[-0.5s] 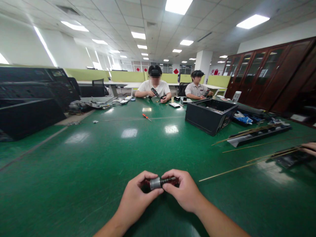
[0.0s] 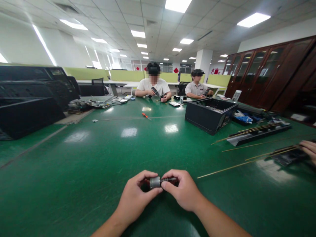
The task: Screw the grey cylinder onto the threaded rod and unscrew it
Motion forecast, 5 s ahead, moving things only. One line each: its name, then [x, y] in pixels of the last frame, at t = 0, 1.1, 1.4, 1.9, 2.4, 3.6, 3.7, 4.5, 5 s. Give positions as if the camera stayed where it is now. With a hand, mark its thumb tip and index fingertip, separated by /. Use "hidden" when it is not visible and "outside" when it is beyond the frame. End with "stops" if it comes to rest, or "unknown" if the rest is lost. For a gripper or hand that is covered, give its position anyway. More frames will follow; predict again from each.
left hand: [160, 188]/[158, 179] [160, 188]/[158, 177] [160, 187]/[157, 176] [159, 186]/[157, 176] [156, 190]/[153, 179] [156, 192]/[152, 180] [155, 191]/[152, 179] [154, 190]/[151, 178] [154, 189]/[150, 178]
right hand: [163, 185]/[161, 183] [164, 184]/[162, 185] [163, 183]/[161, 184] [163, 182]/[161, 183] [160, 188]/[157, 188] [162, 188]/[160, 188] [162, 187]/[160, 188] [164, 186]/[161, 186] [164, 186]/[162, 186]

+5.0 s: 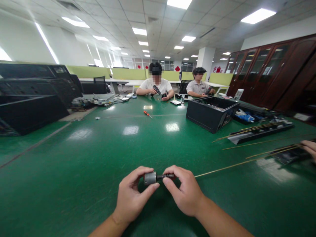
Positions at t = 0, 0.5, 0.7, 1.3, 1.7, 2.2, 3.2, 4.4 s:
black coil spring: [167, 176] [168, 175] [168, 175] [168, 174] [168, 174] [169, 173] [172, 171] [175, 169]
right hand: [165, 180]/[163, 180] [166, 179]/[164, 179] [166, 179]/[164, 179] [166, 178]/[164, 178] [167, 178]/[165, 178] [168, 176]/[166, 177] [171, 174]/[168, 174] [173, 172]/[170, 172]

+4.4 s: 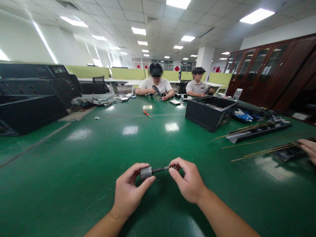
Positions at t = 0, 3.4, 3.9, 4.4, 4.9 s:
grey metal cylinder with rod: hidden hidden hidden [116, 192] [149, 183]
right hand: [171, 170]/[169, 171] [148, 217]/[143, 205] [148, 218]/[142, 206] [164, 191]/[158, 177] [173, 185]/[163, 166]

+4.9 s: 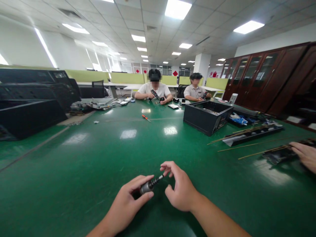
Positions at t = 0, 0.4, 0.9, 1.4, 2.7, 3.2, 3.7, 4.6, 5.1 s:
black coil spring: [155, 182] [158, 183] [159, 184] [160, 184] stops
right hand: [171, 188]/[162, 169] [165, 190]/[158, 177] [161, 190]/[157, 184] [158, 190]/[156, 187] [159, 190]/[157, 188] stops

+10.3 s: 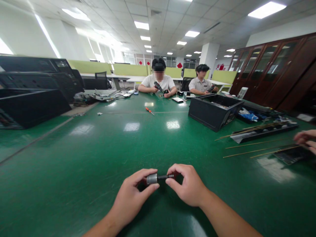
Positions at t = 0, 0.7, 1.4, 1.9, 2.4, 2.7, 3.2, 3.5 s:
black coil spring: [170, 176] [171, 174] [173, 174] [173, 173] [174, 173] [175, 173] [175, 172] hidden
right hand: [168, 181]/[168, 180] [169, 178]/[169, 178] [170, 178]/[170, 177] [171, 177]/[171, 177] [171, 177]/[172, 177] [171, 177]/[172, 177] [172, 176]/[172, 176] [179, 159]/[178, 166]

